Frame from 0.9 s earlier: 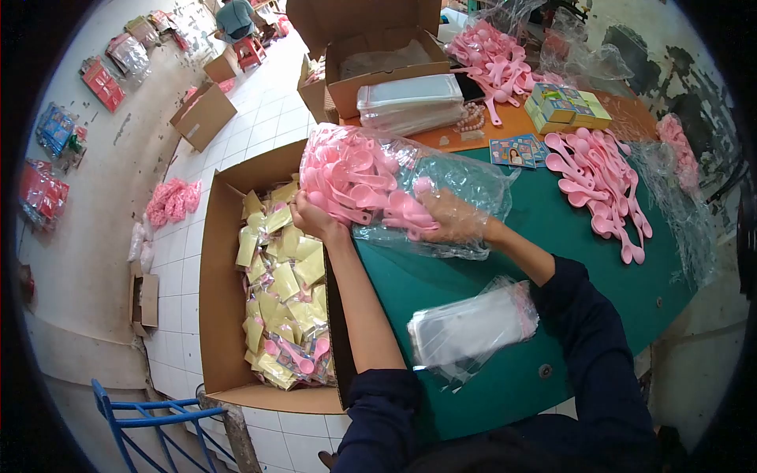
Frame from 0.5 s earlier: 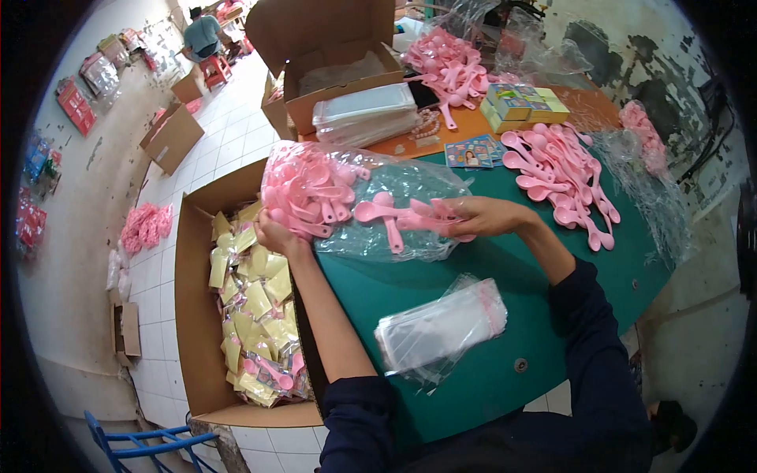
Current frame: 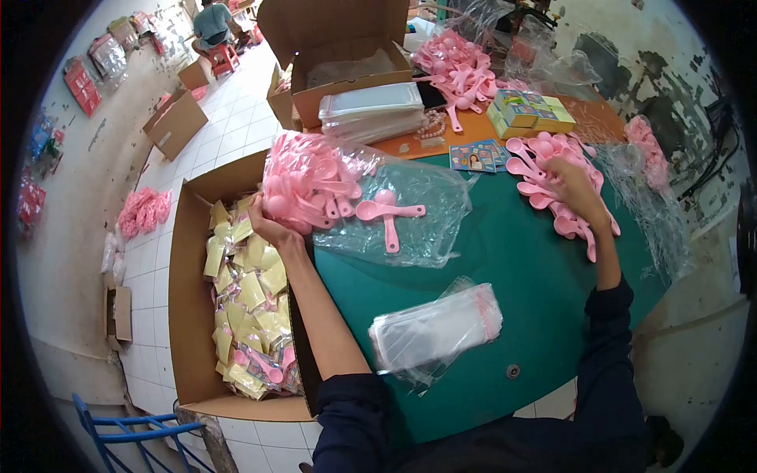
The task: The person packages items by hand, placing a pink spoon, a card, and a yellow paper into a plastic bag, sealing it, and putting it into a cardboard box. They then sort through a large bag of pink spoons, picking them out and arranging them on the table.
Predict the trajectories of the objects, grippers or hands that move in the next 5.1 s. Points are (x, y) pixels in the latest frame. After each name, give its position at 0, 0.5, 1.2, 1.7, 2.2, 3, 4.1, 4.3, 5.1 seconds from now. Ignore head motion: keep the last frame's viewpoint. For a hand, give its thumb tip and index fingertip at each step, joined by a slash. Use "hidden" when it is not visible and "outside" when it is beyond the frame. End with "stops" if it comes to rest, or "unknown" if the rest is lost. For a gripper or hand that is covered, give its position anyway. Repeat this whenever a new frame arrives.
handful of pink spoons: hidden hidden (464, 213) (510, 242) (521, 249) hidden hidden hidden hidden
handful of pink spoons: hidden hidden hidden hidden hidden (491, 212) (457, 192) (439, 209) (551, 191)
left hand: (259, 197)/(259, 188) (275, 180)/(255, 181) (273, 181)/(271, 176) (271, 184)/(278, 175) (273, 183)/(280, 173) (266, 185)/(260, 184) (261, 186)/(271, 174) stops
right hand: (547, 185)/(540, 168) (376, 228)/(366, 172) (468, 211)/(462, 199) (524, 253)/(518, 244) (544, 248)/(540, 247) (493, 234)/(490, 219) (445, 177)/(442, 175) (432, 212)/(443, 199) (543, 193)/(540, 181)

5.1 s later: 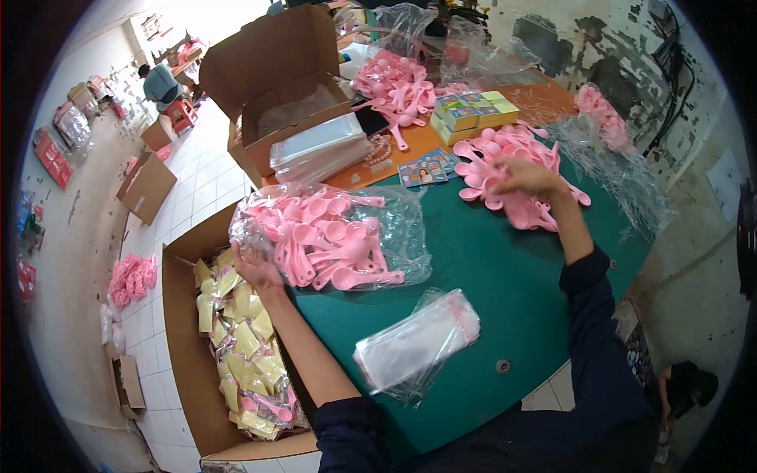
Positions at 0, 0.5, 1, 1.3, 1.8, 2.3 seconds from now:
handful of pink spoons: hidden hidden (363, 244) (402, 227) (511, 203) (469, 188)
left hand: (233, 241)/(241, 230) (249, 230)/(239, 226) stops
right hand: (490, 190)/(487, 179) (406, 242)/(388, 227) (384, 262)/(363, 245) (419, 240)/(409, 220) (526, 202)/(515, 198) (483, 202)/(477, 187)

